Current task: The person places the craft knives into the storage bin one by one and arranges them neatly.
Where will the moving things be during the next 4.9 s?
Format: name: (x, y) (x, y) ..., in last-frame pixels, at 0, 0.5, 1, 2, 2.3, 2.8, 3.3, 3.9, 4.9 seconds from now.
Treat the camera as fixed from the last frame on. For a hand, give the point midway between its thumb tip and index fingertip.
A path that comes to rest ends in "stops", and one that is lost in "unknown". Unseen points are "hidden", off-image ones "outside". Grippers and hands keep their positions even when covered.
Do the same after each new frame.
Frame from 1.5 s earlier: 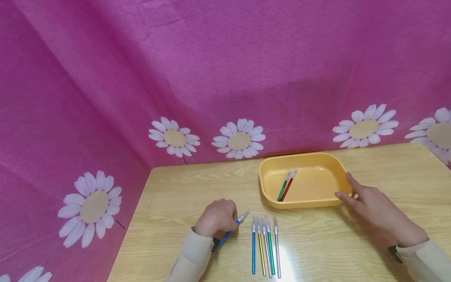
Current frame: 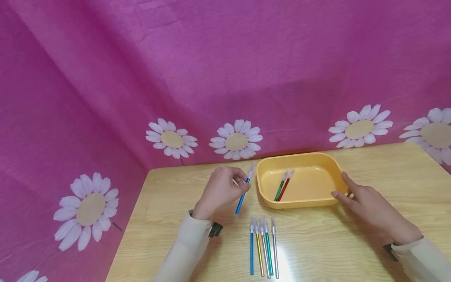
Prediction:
blue craft knife: (245, 190) (263, 171) (274, 162) (292, 157) (294, 158) (297, 156) (301, 162) (295, 175) (298, 188)
left hand: (250, 182) (266, 167) (276, 159) (294, 155) (296, 155) (299, 153) (302, 159) (296, 171) (292, 177)

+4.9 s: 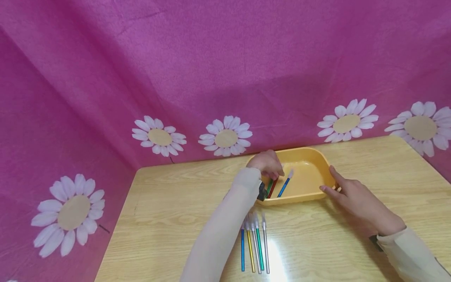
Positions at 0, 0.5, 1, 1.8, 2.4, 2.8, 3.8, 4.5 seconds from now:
left hand: (282, 173) (287, 163) (283, 157) (259, 169) (247, 183) (241, 194) (243, 215) (246, 220)

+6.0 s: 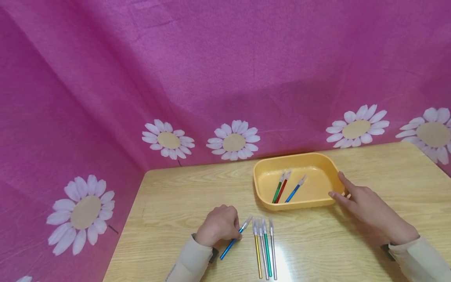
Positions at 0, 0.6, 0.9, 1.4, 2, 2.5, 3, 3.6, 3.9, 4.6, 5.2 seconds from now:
blue craft knife: (236, 238) (236, 238) (237, 237) (235, 230) (240, 215) (249, 202) (256, 187) (265, 171) (269, 163) (281, 156) (288, 158)
left hand: (240, 231) (239, 232) (239, 231) (238, 225) (244, 210) (252, 197) (259, 183) (266, 168) (271, 162) (283, 156) (289, 158)

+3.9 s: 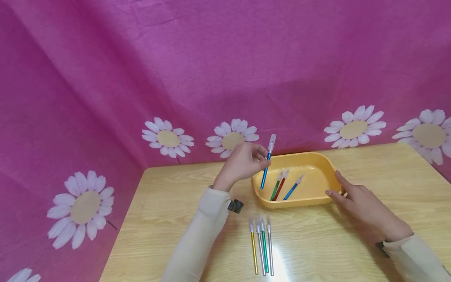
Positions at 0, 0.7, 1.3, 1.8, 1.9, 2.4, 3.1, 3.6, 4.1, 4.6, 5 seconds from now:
blue craft knife: (268, 161) (279, 155) (286, 157) (287, 157) (289, 156) (291, 160) (289, 177) (287, 187) stops
left hand: (269, 160) (281, 154) (287, 157) (289, 156) (289, 156) (291, 159) (288, 177) (288, 178) (290, 165) (285, 161) (275, 167)

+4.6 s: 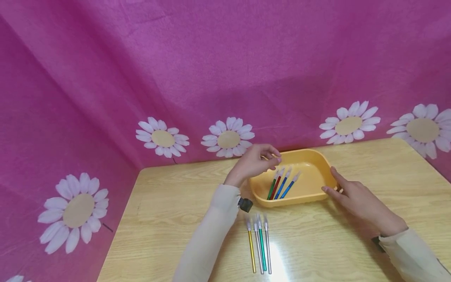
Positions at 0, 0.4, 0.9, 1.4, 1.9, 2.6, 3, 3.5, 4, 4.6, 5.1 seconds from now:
left hand: (281, 159) (271, 165) (263, 175) (256, 182) (253, 190) (253, 201) (252, 210) (248, 226) stops

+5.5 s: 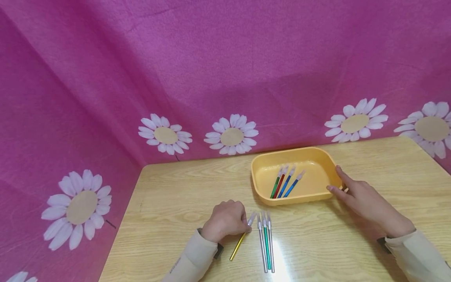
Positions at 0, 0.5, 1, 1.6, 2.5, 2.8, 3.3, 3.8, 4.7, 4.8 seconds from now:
gold craft knife: (242, 237) (241, 236) (240, 233) (241, 230) (239, 221) (240, 216) (242, 209) (243, 200) (251, 172) (251, 169)
left hand: (247, 226) (245, 225) (244, 226) (244, 224) (247, 212) (247, 207) (247, 200) (248, 190) (254, 168) (254, 165)

